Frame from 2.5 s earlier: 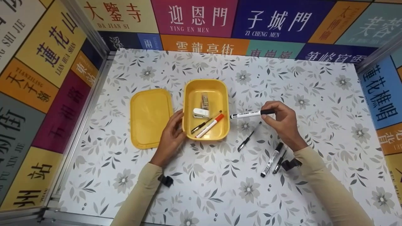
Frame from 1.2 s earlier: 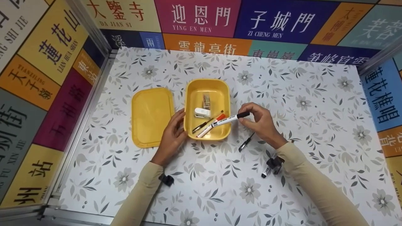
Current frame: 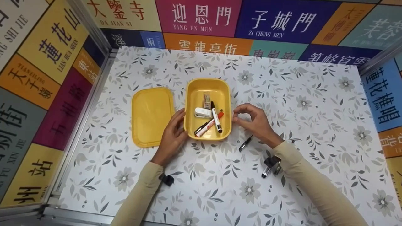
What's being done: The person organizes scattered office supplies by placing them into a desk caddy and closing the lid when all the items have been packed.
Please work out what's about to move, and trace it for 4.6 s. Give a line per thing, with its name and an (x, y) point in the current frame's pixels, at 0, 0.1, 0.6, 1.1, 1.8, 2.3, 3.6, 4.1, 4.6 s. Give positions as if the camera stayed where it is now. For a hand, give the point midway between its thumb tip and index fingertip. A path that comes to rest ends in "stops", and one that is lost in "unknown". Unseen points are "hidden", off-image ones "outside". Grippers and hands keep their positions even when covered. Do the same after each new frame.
right hand: (238, 113) (239, 113) (243, 113) (247, 117) (256, 123) (261, 126) (264, 126) stops

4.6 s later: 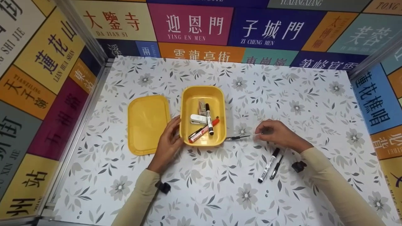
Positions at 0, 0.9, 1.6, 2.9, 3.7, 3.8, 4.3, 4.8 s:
clear pen with black cap: (244, 136) (247, 131) (248, 129) (245, 127) (238, 125) (237, 126) (228, 126) (221, 128)
right hand: (259, 133) (262, 125) (265, 122) (262, 118) (254, 118) (252, 118) (243, 118) (236, 118)

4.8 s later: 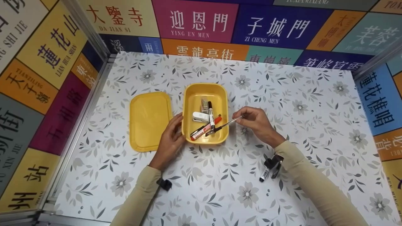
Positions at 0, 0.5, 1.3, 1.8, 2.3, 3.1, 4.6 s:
clear pen with black cap: (224, 126) (218, 126) (209, 127) (206, 127) stops
right hand: (239, 117) (233, 117) (225, 116) (220, 116) (229, 113) (251, 123) (277, 141)

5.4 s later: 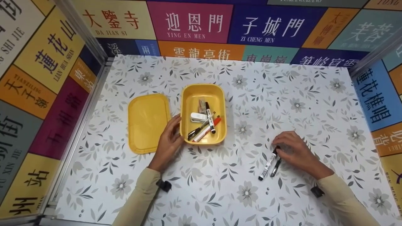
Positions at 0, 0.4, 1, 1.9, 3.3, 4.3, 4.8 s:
white marker with black cap: (269, 163) (269, 163) (268, 163) (257, 151) (249, 134) (248, 123) (242, 120)
right hand: (279, 145) (279, 147) (279, 147) (276, 147) (268, 134) (265, 123) (260, 119)

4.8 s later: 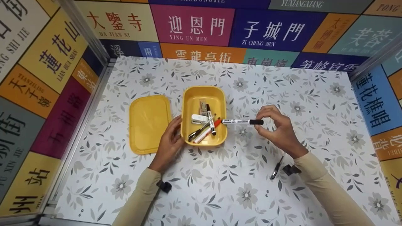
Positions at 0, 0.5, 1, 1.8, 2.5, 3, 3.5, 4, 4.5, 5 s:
white marker with black cap: (242, 122) (237, 121) (230, 121) (219, 122) (208, 126) (202, 126) stops
right hand: (260, 121) (253, 119) (247, 119) (234, 118) (221, 120) (214, 119) (210, 115) (214, 106) (221, 107) (229, 110)

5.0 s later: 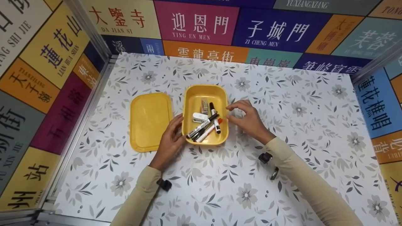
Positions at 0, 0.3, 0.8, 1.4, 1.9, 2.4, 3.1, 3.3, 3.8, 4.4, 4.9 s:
right hand: (231, 110) (233, 112) (241, 117) (254, 122) (264, 126) (272, 133) (285, 137) (289, 139) (293, 143) (292, 146) (290, 148)

